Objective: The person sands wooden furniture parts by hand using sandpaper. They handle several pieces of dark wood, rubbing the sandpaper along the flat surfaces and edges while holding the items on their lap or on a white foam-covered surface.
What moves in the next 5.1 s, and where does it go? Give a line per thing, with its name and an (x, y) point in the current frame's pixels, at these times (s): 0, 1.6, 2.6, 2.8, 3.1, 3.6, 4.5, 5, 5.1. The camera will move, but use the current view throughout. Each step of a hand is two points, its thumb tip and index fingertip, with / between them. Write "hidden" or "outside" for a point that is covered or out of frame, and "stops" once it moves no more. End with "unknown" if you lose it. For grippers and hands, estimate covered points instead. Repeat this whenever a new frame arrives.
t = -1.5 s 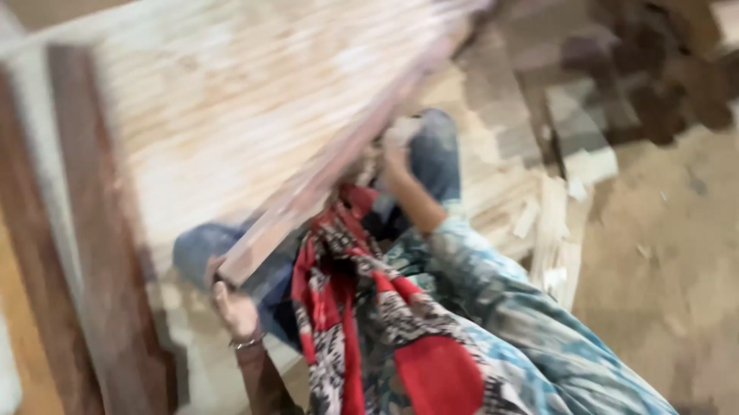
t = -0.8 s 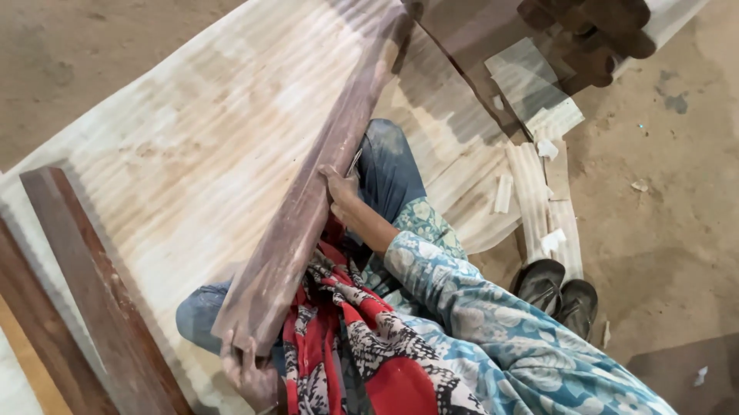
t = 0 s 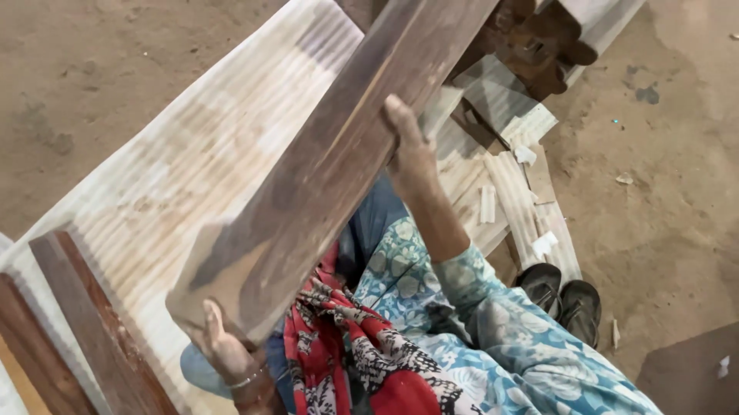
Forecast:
dark tapered wooden plank with two holes: (104, 334) (104, 334) (104, 334) (104, 334) outside outside (201, 324) (222, 304) (251, 289)
folded piece of pale sandpaper: hidden (432, 188) (378, 196) (342, 230) (315, 293) (322, 285) (329, 215) (334, 180) (314, 190)
right hand: (393, 110)/(384, 104) (451, 165)/(440, 168) (379, 220)/(380, 204) (342, 237)/(333, 220) (315, 292)/(289, 277) (329, 288)/(296, 274) (323, 209)/(317, 202) (333, 174)/(325, 179) (309, 194)/(313, 189)

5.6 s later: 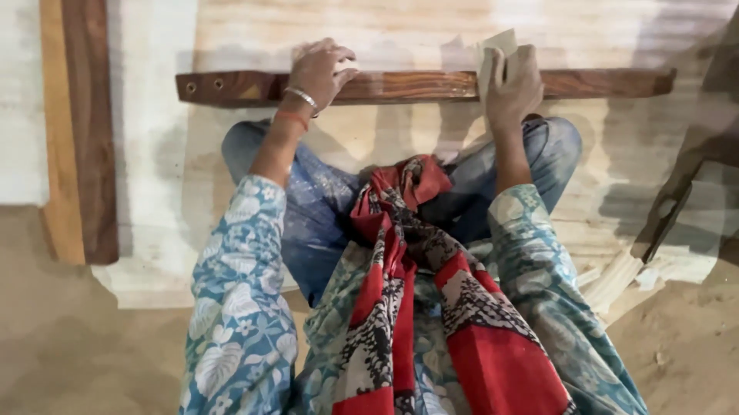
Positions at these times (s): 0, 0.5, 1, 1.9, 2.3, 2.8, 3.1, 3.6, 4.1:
dark tapered wooden plank with two holes: (421, 85) (426, 94) (418, 103) (422, 110) (429, 108) (440, 96) (454, 103) (474, 96) (444, 94)
folded piece of pale sandpaper: (497, 58) (500, 31) (316, 122) (318, 129) (324, 129) (319, 113) (316, 119) (267, 104) (271, 114)
left hand: (355, 77)/(349, 60) (263, 107)/(243, 72) (224, 73)/(231, 79) (229, 75)/(234, 82) (232, 72)/(236, 78) (228, 64)/(229, 69) (230, 61)/(233, 66) (188, 75)/(215, 42) (168, 77)/(197, 43)
right hand: (496, 50)/(515, 57) (496, 51)/(500, 35) (321, 150)/(305, 98) (335, 136)/(303, 94) (347, 135)/(312, 97) (334, 119)/(305, 80) (333, 124)/(302, 81) (289, 112)/(252, 70) (288, 112)/(239, 79)

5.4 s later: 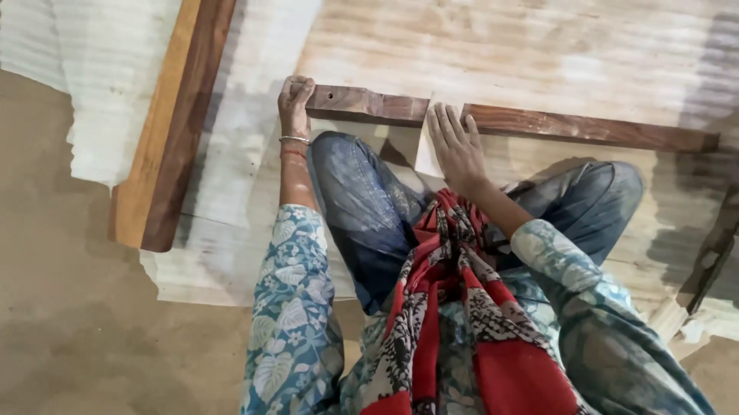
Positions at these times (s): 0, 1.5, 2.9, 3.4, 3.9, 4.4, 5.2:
dark tapered wooden plank with two holes: (506, 121) (505, 124) (508, 102) (499, 108) (491, 123) (507, 123) (480, 118)
folded piece of pale sandpaper: (438, 136) (426, 137) (386, 120) (438, 133) (468, 144) (416, 135) (615, 134)
left hand: (309, 80)/(306, 78) (346, 74)/(345, 78) (344, 58)/(341, 62) (339, 65)/(338, 71) (343, 73)/(342, 78) (347, 73)/(345, 74) (453, 131)/(457, 100)
right hand: (434, 151)/(420, 100) (417, 155)/(430, 109) (389, 127)/(378, 88) (433, 152)/(436, 105) (454, 162)/(463, 113) (417, 154)/(424, 110) (585, 130)/(619, 117)

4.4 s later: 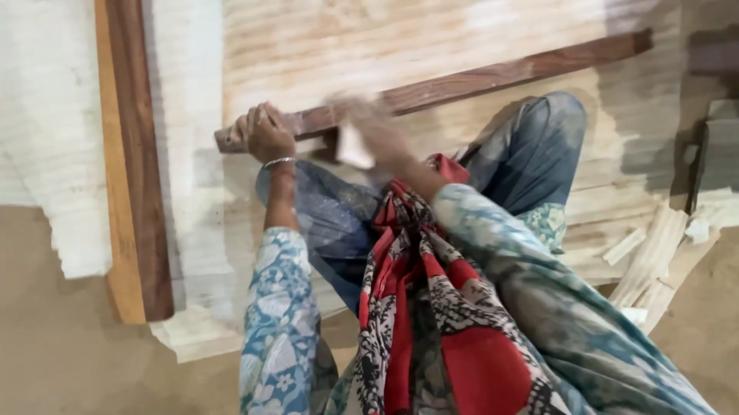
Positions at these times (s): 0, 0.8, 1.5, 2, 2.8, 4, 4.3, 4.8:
dark tapered wooden plank with two holes: (436, 91) (415, 95) (375, 101) (375, 91) (369, 95) (372, 97) (368, 99) (347, 105)
folded piece of pale sandpaper: (356, 136) (553, 59) (526, 52) (425, 89) (529, 47) (503, 47) (509, 52) (460, 76)
left hand: (268, 105)/(268, 106) (395, 117)/(385, 88) (388, 108)/(370, 84) (376, 96)/(365, 77) (373, 109)/(360, 83) (379, 107)/(361, 84) (378, 107)/(362, 85) (412, 93)/(397, 63)
right hand: (365, 153)/(354, 110) (522, 67)/(549, 40) (506, 55)/(529, 27) (427, 110)/(433, 67) (502, 60)/(530, 24) (492, 63)/(521, 29) (498, 68)/(524, 32) (474, 93)/(478, 48)

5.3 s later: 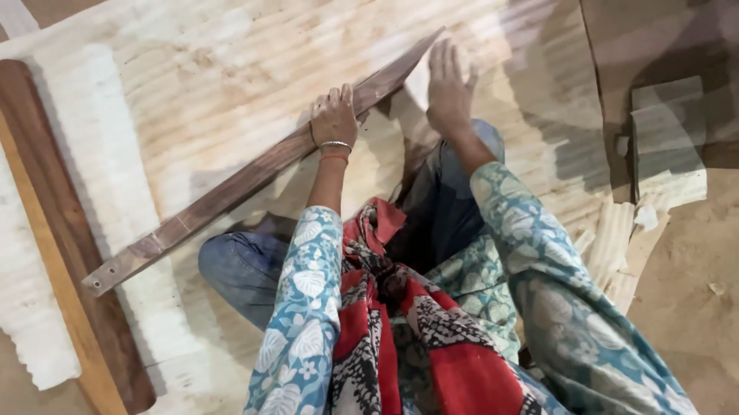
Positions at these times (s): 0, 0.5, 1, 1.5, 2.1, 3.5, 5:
dark tapered wooden plank with two holes: (281, 156) (284, 156) (283, 155) (285, 148) (288, 150) (283, 149) (299, 150)
folded piece of pale sandpaper: (430, 71) (409, 79) (382, 102) (313, 151) (372, 107) (305, 153) (246, 207)
left hand: (356, 108)/(347, 90) (353, 104)/(352, 88) (356, 113)/(346, 92) (287, 139)/(277, 128) (302, 152)/(288, 135) (291, 139)/(283, 124) (126, 262)/(118, 271)
right hand: (437, 96)/(431, 48) (421, 88)/(427, 43) (407, 105)/(398, 63) (327, 160)/(307, 123) (366, 137)/(364, 86) (309, 162)/(306, 116) (257, 210)/(232, 179)

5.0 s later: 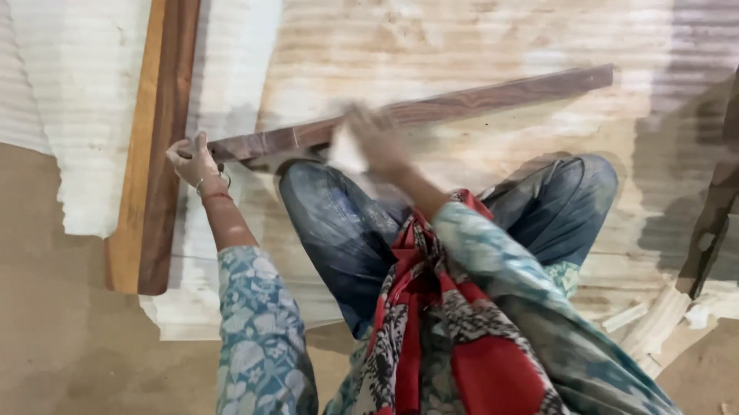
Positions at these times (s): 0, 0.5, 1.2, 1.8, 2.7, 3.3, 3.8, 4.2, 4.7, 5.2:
dark tapered wooden plank with two holes: (404, 115) (437, 103) (463, 60) (453, 75) (490, 84) (497, 81) (476, 85) (463, 84) (475, 79) (471, 80)
folded piece of pale sandpaper: (350, 142) (558, 119) (553, 122) (547, 123) (318, 126) (423, 104) (520, 89) (480, 100) (472, 88) (452, 99)
left hand: (201, 137)/(188, 142) (241, 129)/(224, 122) (253, 24)/(240, 25) (253, 47)/(257, 76) (277, 84)/(322, 89) (284, 81)/(306, 86) (291, 81)/(312, 93) stops
right hand: (357, 150)/(352, 110) (552, 118)/(566, 98) (550, 116)/(560, 99) (546, 121)/(556, 99) (332, 143)/(321, 100) (418, 128)/(443, 80) (489, 124)/(511, 75) (468, 117)/(477, 78) (461, 104)/(481, 68) (455, 113)/(467, 76)

